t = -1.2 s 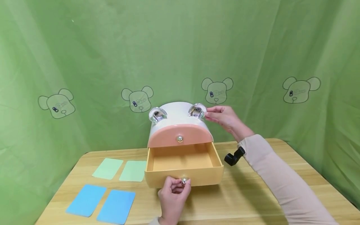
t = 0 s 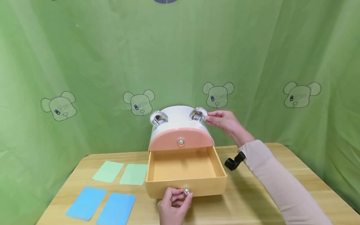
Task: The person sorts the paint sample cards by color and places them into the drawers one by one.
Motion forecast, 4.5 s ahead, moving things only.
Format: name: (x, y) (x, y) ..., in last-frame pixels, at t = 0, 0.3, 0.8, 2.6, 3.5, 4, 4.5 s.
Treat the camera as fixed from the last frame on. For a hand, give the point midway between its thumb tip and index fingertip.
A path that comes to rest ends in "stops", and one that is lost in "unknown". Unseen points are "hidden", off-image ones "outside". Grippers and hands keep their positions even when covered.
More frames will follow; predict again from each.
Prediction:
left hand: (197, 192) (193, 198) (154, 190) unknown

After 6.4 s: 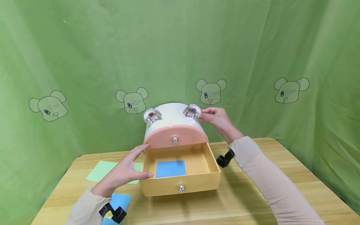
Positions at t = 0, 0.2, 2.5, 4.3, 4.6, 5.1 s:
blue paint sample card: (118, 204) (118, 204) (115, 205) (116, 201) (115, 192) (113, 164)
left hand: (161, 157) (158, 159) (117, 214) (119, 207) (115, 197) (112, 169)

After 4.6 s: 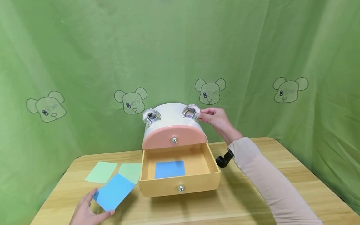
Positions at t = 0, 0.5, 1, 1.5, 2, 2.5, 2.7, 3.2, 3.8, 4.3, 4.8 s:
yellow drawer: (180, 178) (180, 178) (180, 178) (180, 178) (180, 178) (180, 178) (180, 178) (180, 178) (180, 174) (178, 163) (176, 155)
blue paint sample card: (114, 193) (112, 165) (153, 160) (169, 164) (173, 167) (173, 167) (173, 167) (173, 167) (173, 167) (173, 167) hidden
left hand: (115, 198) (111, 170) (150, 162) (165, 162) (166, 159) (183, 180) (189, 189) (190, 195) (191, 184) (188, 172) (187, 160)

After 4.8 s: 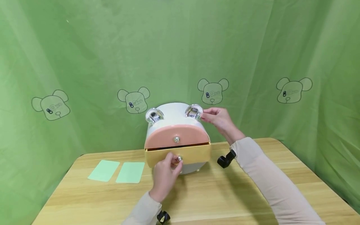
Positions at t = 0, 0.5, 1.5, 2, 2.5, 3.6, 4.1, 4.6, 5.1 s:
grey drawer: (190, 167) (190, 167) (190, 167) (182, 166) (181, 165) (182, 173) (183, 179) (183, 185) (184, 186)
left hand: (189, 160) (188, 158) (189, 170) (189, 169) (190, 169) (193, 184) (196, 197) (195, 206) (186, 219)

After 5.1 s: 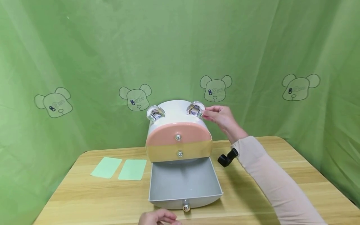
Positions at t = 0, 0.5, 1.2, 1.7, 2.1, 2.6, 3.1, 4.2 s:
green paint sample card: (106, 167) (106, 167) (106, 167) (106, 167) (106, 168) (107, 168) (107, 167) (110, 147)
left hand: (187, 218) (139, 174) (111, 169) (107, 173) (109, 174) (111, 174) (112, 173) (111, 154)

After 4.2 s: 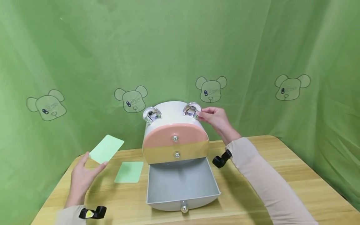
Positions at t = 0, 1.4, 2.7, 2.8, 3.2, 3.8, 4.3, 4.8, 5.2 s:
green paint sample card: (106, 149) (181, 180) (177, 189) stops
left hand: (107, 157) (176, 179) (140, 168) (138, 172) (135, 178) stops

